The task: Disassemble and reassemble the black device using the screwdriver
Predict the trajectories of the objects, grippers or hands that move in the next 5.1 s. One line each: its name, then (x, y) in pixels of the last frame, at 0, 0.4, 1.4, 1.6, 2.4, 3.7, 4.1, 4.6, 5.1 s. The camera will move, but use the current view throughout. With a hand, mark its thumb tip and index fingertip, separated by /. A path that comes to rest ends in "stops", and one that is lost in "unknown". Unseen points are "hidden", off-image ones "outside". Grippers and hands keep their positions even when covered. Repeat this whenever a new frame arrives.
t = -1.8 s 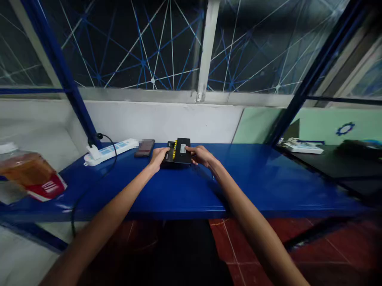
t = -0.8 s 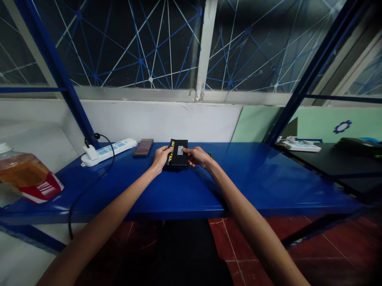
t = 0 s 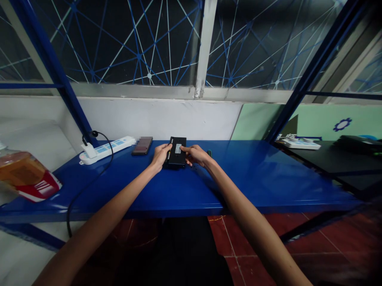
left hand: (173, 144)/(174, 146) (174, 144)/(174, 145) (172, 143)/(173, 145) (172, 143)/(173, 144) (172, 143)/(173, 146) (177, 145)/(176, 146) (176, 143)/(177, 147) (175, 143)/(177, 144) (174, 142)/(173, 138)

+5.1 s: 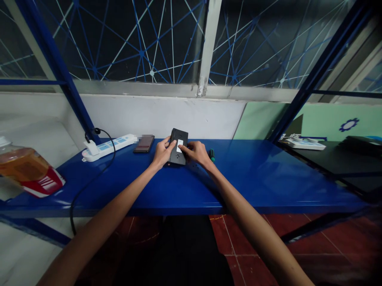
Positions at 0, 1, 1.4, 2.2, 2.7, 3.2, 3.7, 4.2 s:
black rectangular device: (178, 148) (177, 145) (170, 149) (168, 156) (168, 164) stops
green and black screwdriver: (212, 156) (212, 156) (212, 156) (212, 156) (214, 141) (211, 142) (208, 141) (206, 141)
left hand: (177, 140)/(175, 136) (183, 151)/(180, 137) (179, 154)/(175, 139) (178, 160)/(178, 149) (176, 173)/(180, 158) (178, 176)/(181, 160) (188, 163)/(190, 156) (191, 158)/(191, 160)
right hand: (178, 146)/(186, 153) (183, 139)/(187, 147) (186, 136)/(184, 148) (209, 148)/(214, 148) (218, 129)/(220, 130) (211, 132)/(214, 130) (215, 128)/(216, 131) (211, 128)/(213, 131)

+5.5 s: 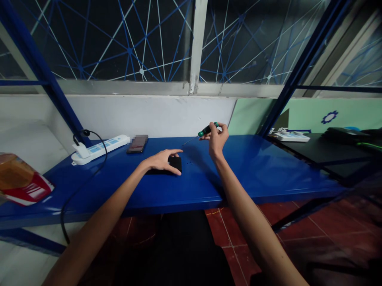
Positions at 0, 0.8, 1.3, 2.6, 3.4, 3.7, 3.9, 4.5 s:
black rectangular device: (164, 164) (160, 155) (160, 156) (158, 162) stops
green and black screwdriver: (202, 133) (199, 132) (198, 133) (194, 150) stops
left hand: (180, 171)/(183, 151) (173, 157)/(175, 137) (173, 158)/(177, 138) (175, 168)/(179, 150) (176, 164)/(179, 150) (174, 149)/(178, 151) (172, 145)/(177, 151) (173, 146)/(177, 151)
right hand: (211, 122)/(214, 124) (208, 121)/(210, 122) (207, 121)/(209, 124) (199, 141)/(201, 146) (197, 143)/(204, 151) (196, 147)/(203, 149) (197, 145)/(205, 152) (196, 149)/(201, 150)

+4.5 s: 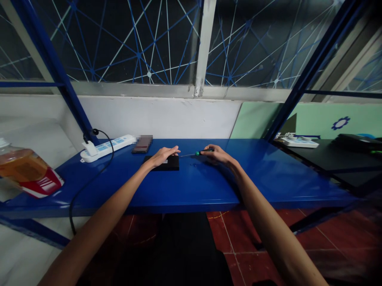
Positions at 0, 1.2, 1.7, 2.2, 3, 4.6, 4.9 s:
green and black screwdriver: (198, 153) (199, 153) (199, 152) (199, 152) (212, 145) hidden (207, 149)
left hand: (177, 147)/(181, 153) (178, 149)/(181, 153) (178, 149)/(181, 153) (179, 149)/(181, 153) (180, 146)/(184, 150) (190, 164)/(190, 160) (191, 165)/(191, 163)
right hand: (200, 151)/(205, 152) (201, 147)/(206, 152) (199, 149)/(205, 150) (199, 148)/(205, 151) (221, 136)/(221, 142) unknown

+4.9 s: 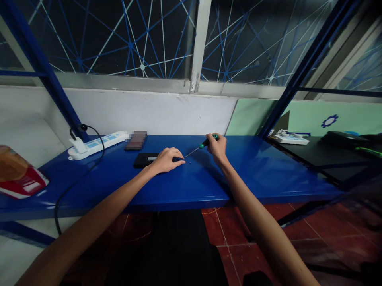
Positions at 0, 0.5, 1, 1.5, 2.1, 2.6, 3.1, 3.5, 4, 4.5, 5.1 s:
black rectangular device: (151, 160) (151, 160) (155, 160) (158, 154) (160, 153) (160, 154) (157, 155) (155, 158) stops
green and black screwdriver: (202, 145) (201, 145) (202, 144) (199, 142) (197, 142) (196, 142) (196, 145) (194, 152) (195, 156) stops
left hand: (186, 162)/(186, 160) (185, 160)/(186, 160) (180, 169)/(184, 146) (175, 160)/(179, 142) (176, 158)/(179, 141) (177, 158)/(179, 143) (178, 159)/(178, 145) (177, 165)/(178, 150) (177, 166)/(178, 152) (177, 167)/(179, 152) (175, 169)/(179, 147)
right hand: (208, 135)/(209, 139) (206, 132)/(209, 138) (207, 132)/(210, 138) (206, 129)/(207, 137) (204, 129)/(205, 137) (203, 129)/(205, 137) (199, 134)/(204, 143) (196, 147)/(201, 150) (196, 152)/(202, 154) stops

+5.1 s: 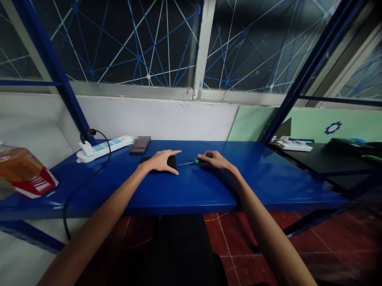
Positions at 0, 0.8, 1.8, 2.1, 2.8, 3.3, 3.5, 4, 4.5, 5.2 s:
green and black screwdriver: (197, 161) (197, 161) (196, 160) (197, 161) (197, 160) (197, 161) (196, 160) (198, 159) (214, 149) (208, 153)
left hand: (178, 173)/(182, 152) (174, 170)/(180, 154) (177, 170)/(180, 156) (177, 170)/(181, 156) (178, 170)/(180, 156) (178, 170)/(180, 156) (177, 170)/(181, 156) (177, 170)/(180, 154) (172, 162)/(169, 148) (152, 162)/(170, 160)
right hand: (198, 156)/(204, 161) (199, 155)/(207, 162) (199, 156)/(203, 159) (198, 156)/(207, 162) (199, 158)/(204, 159) (199, 156)/(205, 160) (200, 154)/(202, 156) (199, 152)/(204, 155) (217, 138)/(219, 145) (209, 142)/(214, 150)

